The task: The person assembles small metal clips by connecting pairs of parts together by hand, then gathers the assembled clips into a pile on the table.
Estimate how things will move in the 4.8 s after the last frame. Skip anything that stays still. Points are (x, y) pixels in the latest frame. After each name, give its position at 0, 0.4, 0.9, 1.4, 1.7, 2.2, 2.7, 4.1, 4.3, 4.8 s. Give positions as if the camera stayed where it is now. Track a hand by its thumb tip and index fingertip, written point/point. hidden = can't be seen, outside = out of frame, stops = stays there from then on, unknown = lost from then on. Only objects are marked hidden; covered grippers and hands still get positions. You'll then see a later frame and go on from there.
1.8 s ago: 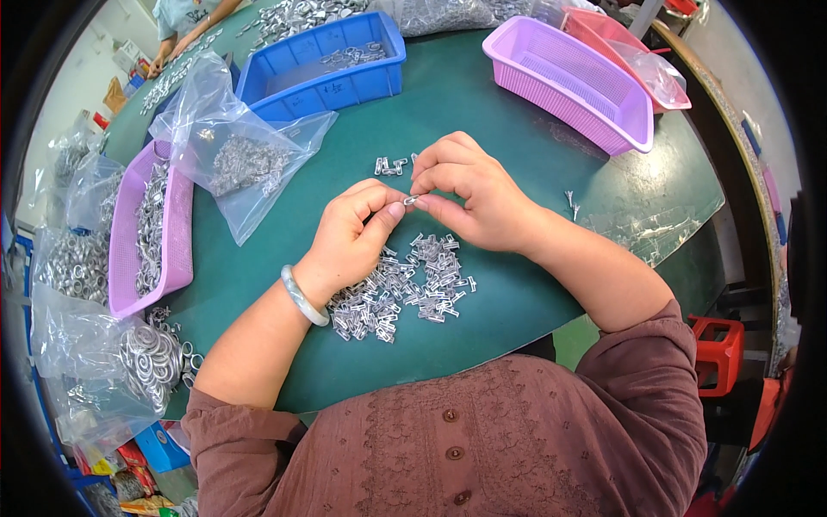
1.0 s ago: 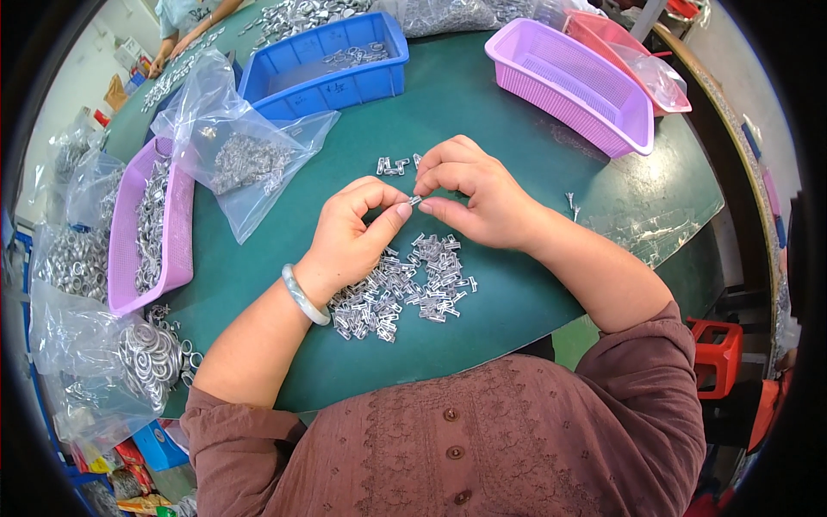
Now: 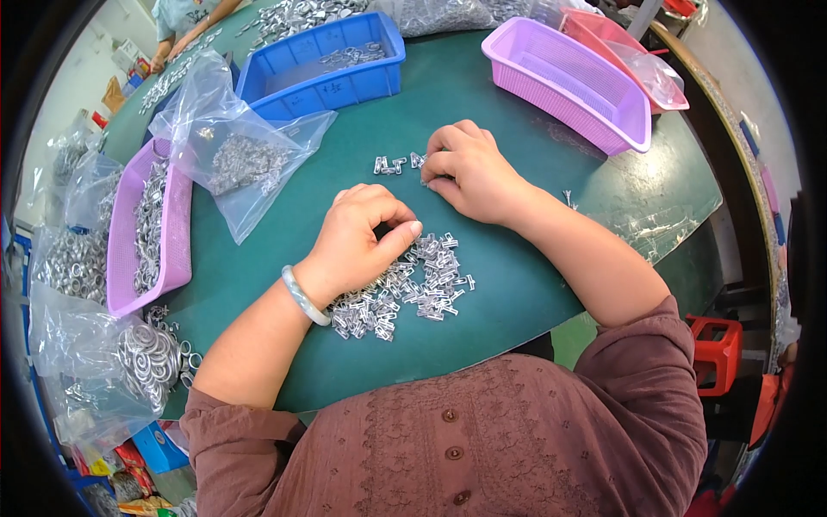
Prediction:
small metal clip: hidden (421, 191) (411, 202) (411, 204) (415, 209) (422, 218) stops
small metal clip: hidden hidden hidden hidden (438, 163) (420, 172) (407, 195) hidden hidden hidden
small metal clip: hidden hidden hidden hidden hidden hidden hidden (419, 174) (414, 182) (406, 194)
left hand: (411, 228)/(407, 225) (402, 212)/(397, 212) (400, 207)/(398, 209) (404, 212)/(401, 207) (416, 235)/(414, 227) (404, 209)/(403, 207) (398, 198)/(403, 204) (407, 223)/(404, 217) (403, 207)/(396, 205) (398, 202)/(396, 201)
right hand: (435, 183)/(430, 177) (433, 192)/(431, 187) (428, 204)/(426, 196) (433, 203)/(428, 190) (443, 170)/(443, 159) (424, 184)/(425, 167) (419, 202)/(421, 188) (427, 170)/(418, 168) (423, 178)/(419, 176) (425, 200)/(420, 183)

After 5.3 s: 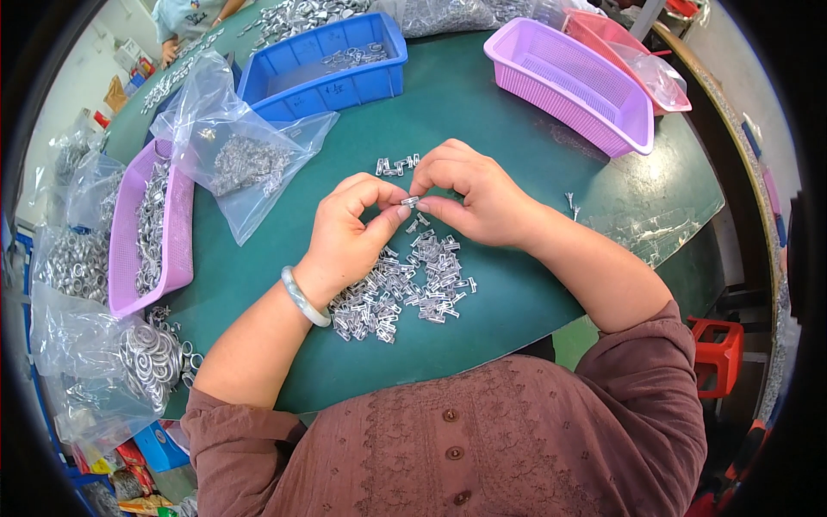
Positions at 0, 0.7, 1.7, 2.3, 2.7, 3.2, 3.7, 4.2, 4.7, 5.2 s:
small metal clip: hidden (424, 164) (412, 200) hidden hidden hidden hidden hidden hidden hidden
small metal clip: hidden hidden hidden (416, 159) (418, 175) (406, 195) stops
left hand: (406, 211)/(403, 203) (412, 228)/(409, 219) (404, 208)/(402, 204) (417, 233)/(414, 224) (407, 219)/(405, 215) (396, 196)/(392, 201) (398, 200)/(395, 203) (400, 202)/(399, 200) (400, 202)/(401, 203) (395, 196)/(403, 201)
right hand: (425, 207)/(422, 194) (434, 168)/(429, 162) (426, 207)/(423, 194) (427, 167)/(420, 156) (428, 171)/(421, 167) (421, 195)/(418, 191) (424, 200)/(421, 193) (425, 202)/(424, 191) (423, 192)/(419, 185) (420, 195)/(414, 189)

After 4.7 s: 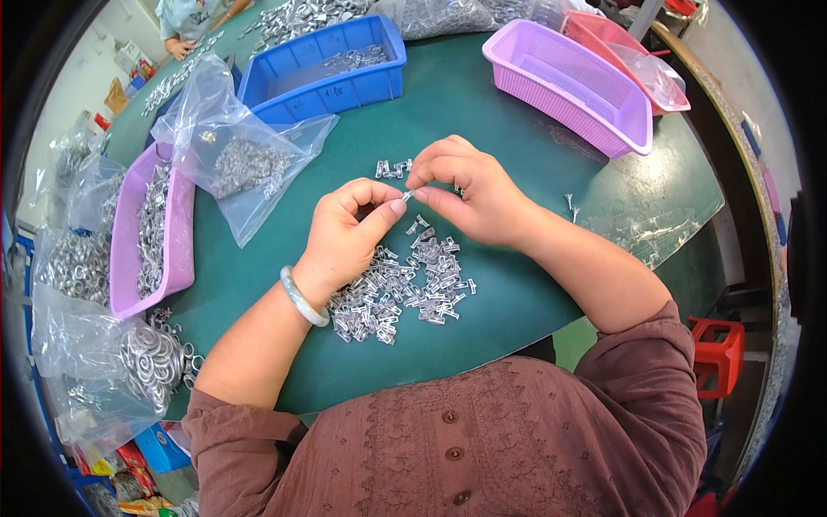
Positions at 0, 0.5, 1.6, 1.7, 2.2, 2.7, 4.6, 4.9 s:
left hand: (399, 205)/(400, 206) (394, 198)/(402, 204) (402, 208)/(402, 207) (403, 210)/(402, 208) (406, 213)/(400, 209) (405, 215)/(401, 212) (395, 198)/(388, 206) (388, 197)/(383, 204)
right hand: (422, 195)/(418, 188) (419, 197)/(413, 191) (422, 197)/(416, 192) (422, 197)/(415, 191) (419, 204)/(411, 190) (419, 198)/(412, 192) (383, 44)/(375, 38) (413, 169)/(415, 161)

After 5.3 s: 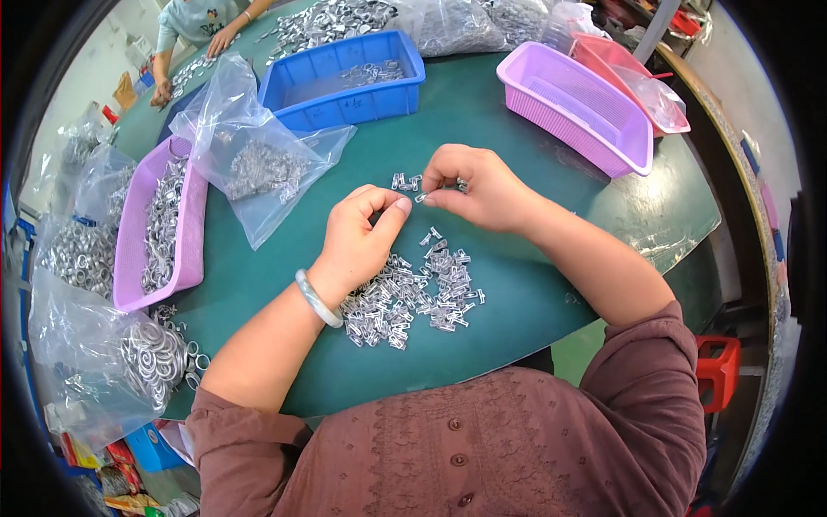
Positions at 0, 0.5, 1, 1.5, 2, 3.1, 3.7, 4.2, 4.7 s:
small metal clip: (420, 198) (425, 207) (429, 209) (430, 211) (430, 212) hidden hidden hidden hidden
small metal clip: hidden hidden hidden hidden hidden (411, 182) (420, 186) (424, 190) (422, 207)
left hand: (405, 202)/(404, 211) (412, 210)/(413, 223) (414, 218)/(412, 222) unknown
right hand: (432, 204)/(434, 192) (435, 216)/(438, 208) (437, 218)/(438, 211) (439, 219)/(437, 210) (438, 217)/(437, 209) (419, 183)/(409, 178) (428, 182)/(427, 183) (432, 187)/(431, 185) (438, 202)/(435, 199)

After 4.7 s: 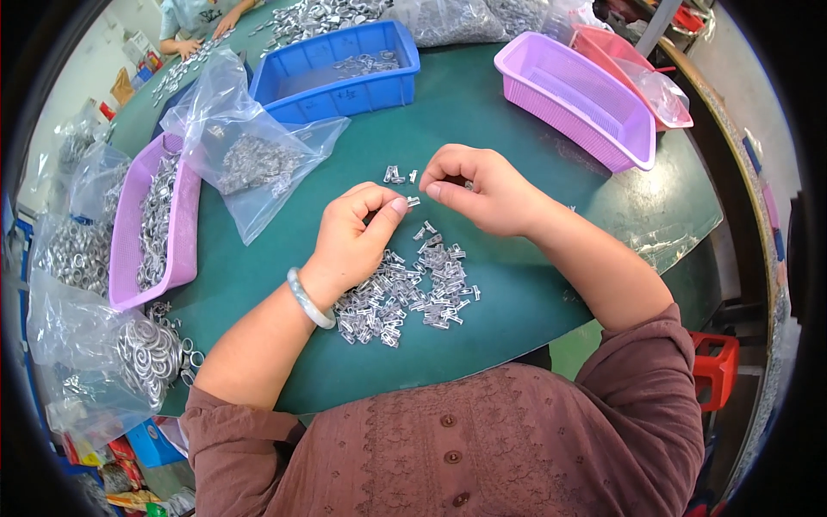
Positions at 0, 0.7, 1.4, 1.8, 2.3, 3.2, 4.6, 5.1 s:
small metal clip: (413, 202) (417, 208) (424, 222) hidden hidden hidden hidden hidden
small metal clip: (413, 176) (413, 176) (413, 176) (414, 184) (411, 199) (415, 207) hidden hidden
left hand: (402, 204)/(402, 213) (407, 214)/(407, 212) (415, 232)/(415, 221) (405, 222)/(403, 214) (402, 206)/(400, 208) (408, 216)/(406, 208) (408, 227)/(409, 224) (408, 228)/(408, 224)
right hand: (429, 196)/(427, 193) (429, 216)/(429, 207) (432, 189)/(423, 182) (424, 179)/(418, 175) (428, 199)/(424, 196) (429, 211)/(427, 202) (451, 187)/(447, 181) (449, 189)/(445, 186)

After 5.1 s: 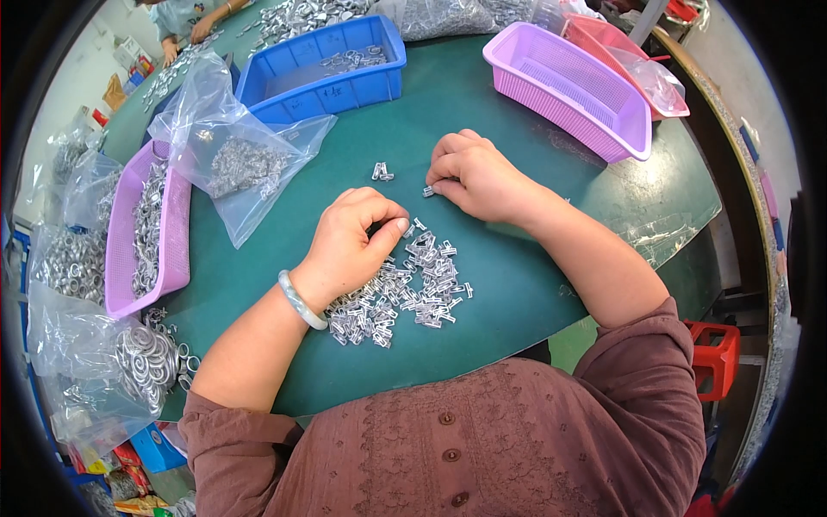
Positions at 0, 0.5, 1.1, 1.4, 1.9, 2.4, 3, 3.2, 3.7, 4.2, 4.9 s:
small metal clip: (428, 191) (428, 191) (407, 202) (404, 202) (404, 199) (403, 200) (408, 202) (407, 203) hidden hidden hidden
left hand: (399, 225)/(400, 221) (399, 225)/(400, 221) (398, 217)/(394, 202) (400, 214)/(396, 205) (393, 204)/(390, 209) (387, 199)/(397, 211) (398, 210)/(398, 211) (400, 212)/(397, 211) (398, 219)/(394, 219) (397, 213)/(394, 215) (399, 217)/(396, 210)
right hand: (441, 184)/(437, 181) (440, 188)/(436, 186) (418, 202)/(414, 195) (414, 201)/(409, 197) (416, 199)/(413, 199) (416, 199)/(416, 201) (419, 207)/(415, 198) (428, 196)/(417, 184) (425, 204)/(424, 202) (423, 209)/(419, 194) (423, 212)/(422, 201)

